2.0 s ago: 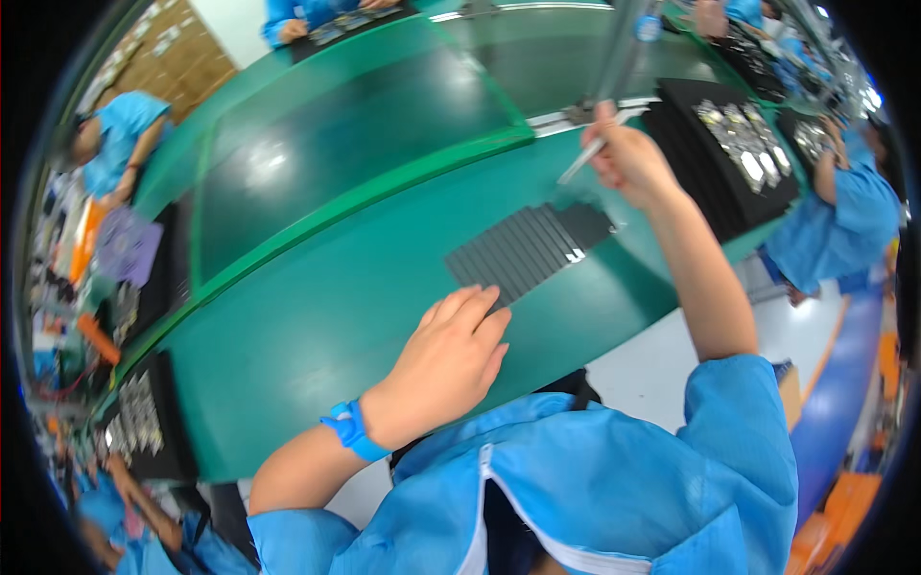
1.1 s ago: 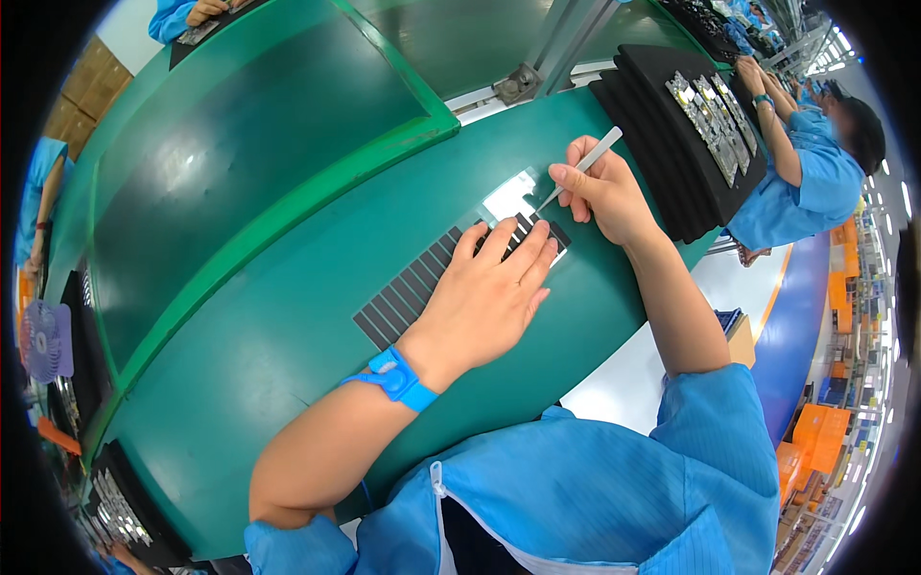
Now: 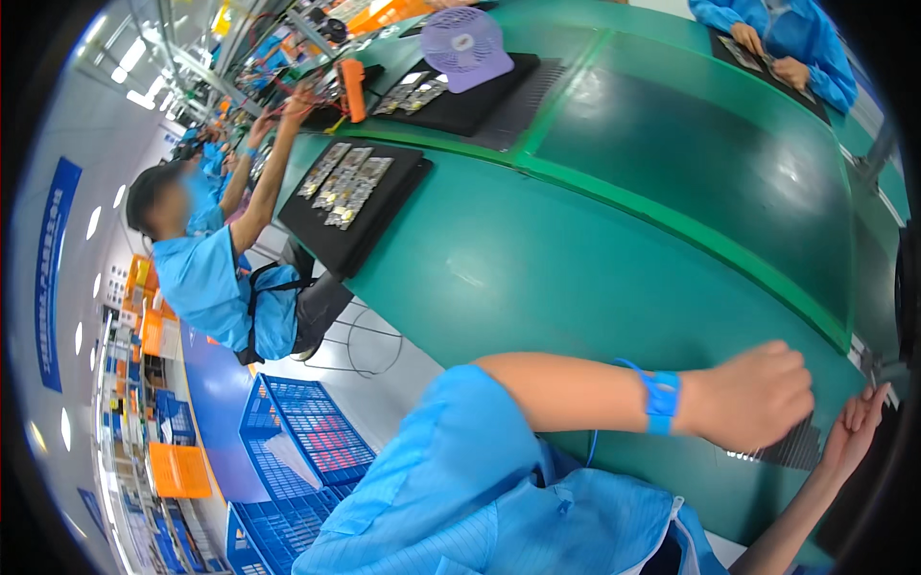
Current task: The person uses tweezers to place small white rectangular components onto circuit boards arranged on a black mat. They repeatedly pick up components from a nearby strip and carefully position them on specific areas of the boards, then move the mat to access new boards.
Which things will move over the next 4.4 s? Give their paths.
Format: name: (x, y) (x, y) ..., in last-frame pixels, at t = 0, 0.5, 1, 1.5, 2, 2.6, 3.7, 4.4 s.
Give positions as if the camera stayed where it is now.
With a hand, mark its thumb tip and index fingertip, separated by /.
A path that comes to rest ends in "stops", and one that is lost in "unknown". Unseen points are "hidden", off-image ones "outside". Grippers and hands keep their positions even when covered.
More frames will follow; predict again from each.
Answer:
metal tweezers: (881, 391) (869, 387) (852, 384) (850, 385) (842, 381) (845, 381) (847, 383) (847, 392)
left hand: (778, 430)/(780, 409) (731, 353)/(750, 340) (709, 318)/(723, 277) (427, 183)/(323, 163) (398, 229)/(397, 232) (384, 228)/(384, 230) (707, 425)/(756, 371) (713, 481)/(731, 467)
right hand: (879, 398)/(873, 389) (872, 386)/(859, 385) (861, 384)/(848, 385) (858, 380)/(846, 378) (850, 374)/(839, 372) (855, 375)/(843, 373) (857, 375)/(849, 375) (862, 389)/(849, 388)

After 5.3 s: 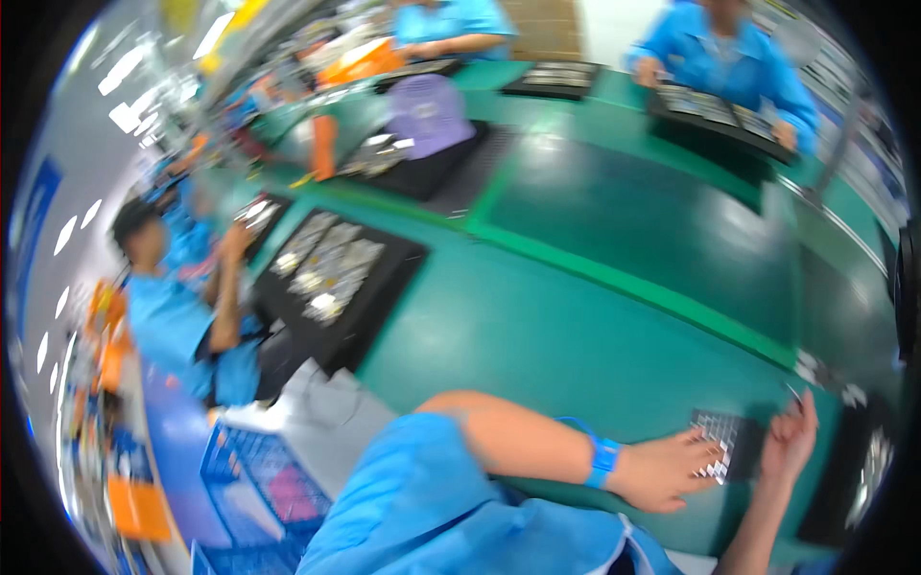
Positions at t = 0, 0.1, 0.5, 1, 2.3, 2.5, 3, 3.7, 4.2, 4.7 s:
metal tweezers: (803, 404) (797, 402) (803, 402) (813, 402) (740, 386) (740, 386) (740, 387) (736, 425) (728, 428) (796, 430)
black foam mat with three circuit boards: (719, 119) (719, 119) (730, 226) (699, 325) (631, 374) stops
small dark adhesive pad: (782, 381) (781, 381) (781, 382) (795, 380) (689, 406) stops
left hand: (676, 508)/(712, 477) (674, 503)/(710, 472) (671, 287)/(680, 263) (569, 386)/(584, 371) (673, 457)/(683, 434) (672, 460)/(684, 434) (669, 460)/(684, 437) (660, 469)/(683, 436) (663, 467)/(684, 432) (684, 478)/(703, 445)
right hand: (805, 394)/(798, 398) (801, 392)/(796, 398) (813, 392)/(805, 401) (821, 391)/(814, 398) (731, 378)/(737, 382) (731, 378)/(737, 383) (731, 379)/(737, 383) (717, 418)/(734, 415) (707, 418)/(723, 416) (793, 420)/(798, 422)

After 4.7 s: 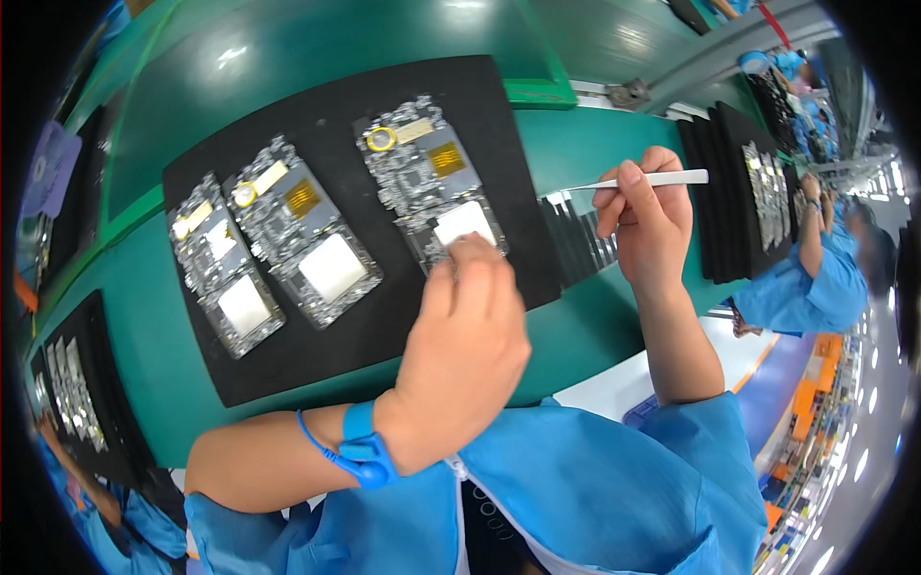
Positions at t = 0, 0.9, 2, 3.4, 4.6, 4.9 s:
metal tweezers: (638, 180) (637, 171) (385, 197) (388, 249) (628, 181) (622, 184)
small dark adhesive pad: hidden (568, 179) (332, 260) (323, 262) hidden hidden
left hand: (504, 314)/(500, 259) (568, 345)/(569, 278) (415, 373)/(355, 303) (417, 372)/(363, 317) (584, 322)/(577, 249) (595, 313)/(581, 236)
right hand: (626, 168)/(635, 168) (627, 156)/(631, 158) (362, 192)/(387, 185) (361, 252)/(382, 241) (618, 172)/(625, 176) (610, 173)/(619, 173)

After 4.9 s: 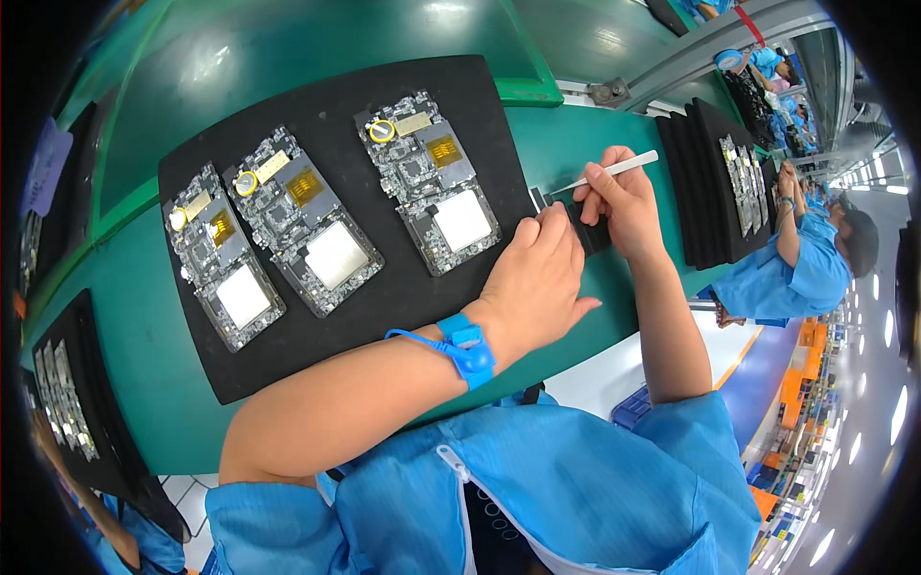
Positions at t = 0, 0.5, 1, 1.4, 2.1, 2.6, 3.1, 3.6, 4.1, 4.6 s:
metal tweezers: (603, 174) (463, 168) (277, 221) (274, 223) (276, 230) (277, 263) (273, 279) (526, 159) (557, 147) (801, 223)
black foam mat with three circuit boards: (345, 223) (345, 223) (345, 223) (345, 223) (345, 223) (345, 223) (345, 223) (345, 223) (353, 231) (735, 219)
small dark adhesive pad: (547, 198) (389, 209) (240, 287) (240, 287) (235, 289) (232, 291) (232, 291) hidden hidden hidden
left hand: (583, 299)/(565, 225) (446, 361)/(407, 300) (339, 361)/(275, 316) (338, 362)/(277, 318) (333, 355)/(281, 312) (336, 370)/(281, 323) (331, 364)/(278, 319) (263, 373)/(220, 318) (134, 313)/(153, 282) (760, 235)/(735, 240)
right hand: (591, 164)/(600, 164) (472, 141)/(472, 159) (252, 220)/(276, 208) (255, 216)/(277, 209) (254, 228)/(278, 213) (260, 272)/(269, 247) (255, 287)/(261, 271) (509, 148)/(491, 132) (533, 169)/(535, 156) (785, 220)/(786, 210)

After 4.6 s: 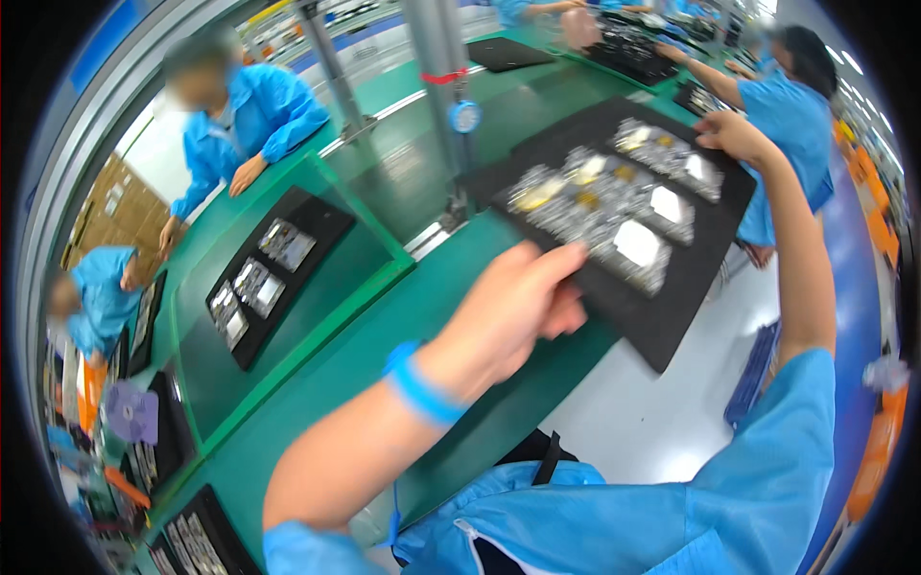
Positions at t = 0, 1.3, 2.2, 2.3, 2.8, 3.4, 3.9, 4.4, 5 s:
metal tweezers: (715, 125) (499, 269) (476, 274) (426, 306) (373, 353) stops
black foam mat with three circuit boards: (622, 213) (584, 178) stops
black foam mat with three circuit boards: (269, 275) (346, 411) (351, 422) stops
small dark adhesive pad: hidden hidden (446, 309) (402, 346) (364, 401) stops
left hand: (579, 248)/(566, 272) (370, 514)/(363, 503) (517, 391)/(489, 343) (502, 424)/(463, 376) (440, 449)/(385, 412) stops
right hand: (699, 141)/(696, 129) (482, 258)/(493, 277) (460, 263)/(468, 268) (412, 289)/(423, 294) (351, 351)/(370, 345) (352, 349)/(370, 344) (353, 349)/(370, 343) (354, 351)/(371, 345) (358, 357)/(373, 351)

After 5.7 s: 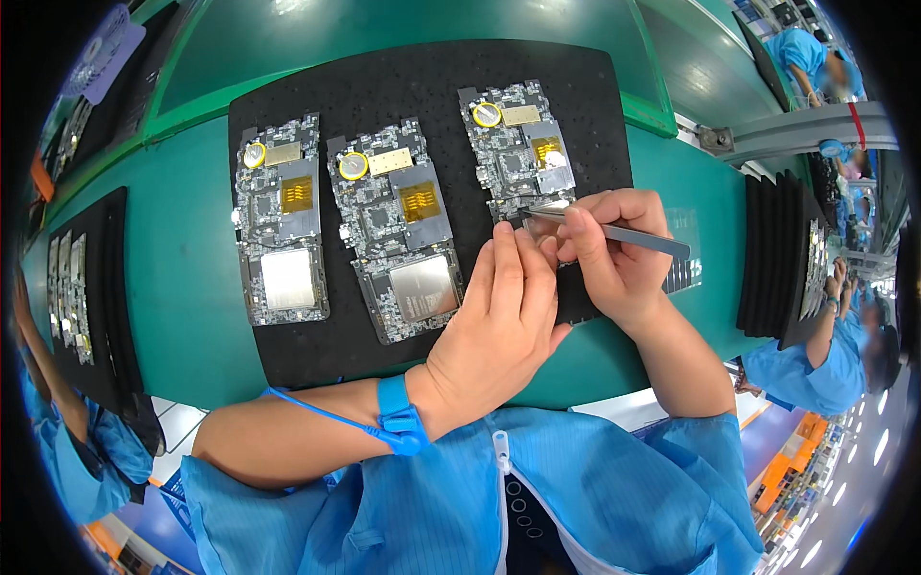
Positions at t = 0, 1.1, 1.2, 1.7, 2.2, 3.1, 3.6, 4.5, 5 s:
metal tweezers: (610, 231) (614, 207) (612, 208) (607, 197) (604, 182) (612, 192) (610, 190) (616, 202) (614, 246)
left hand: (549, 328)/(537, 250) (534, 342)/(535, 256) (534, 340)/(537, 256) (530, 338)/(536, 257) stops
right hand: (565, 217)/(587, 210) (580, 200)/(597, 196) (578, 202)/(595, 196) (592, 188)/(598, 182) (587, 164)/(591, 170) (606, 172)/(609, 178) (599, 170)/(606, 178) (589, 186)/(603, 189) (566, 224)/(600, 214)

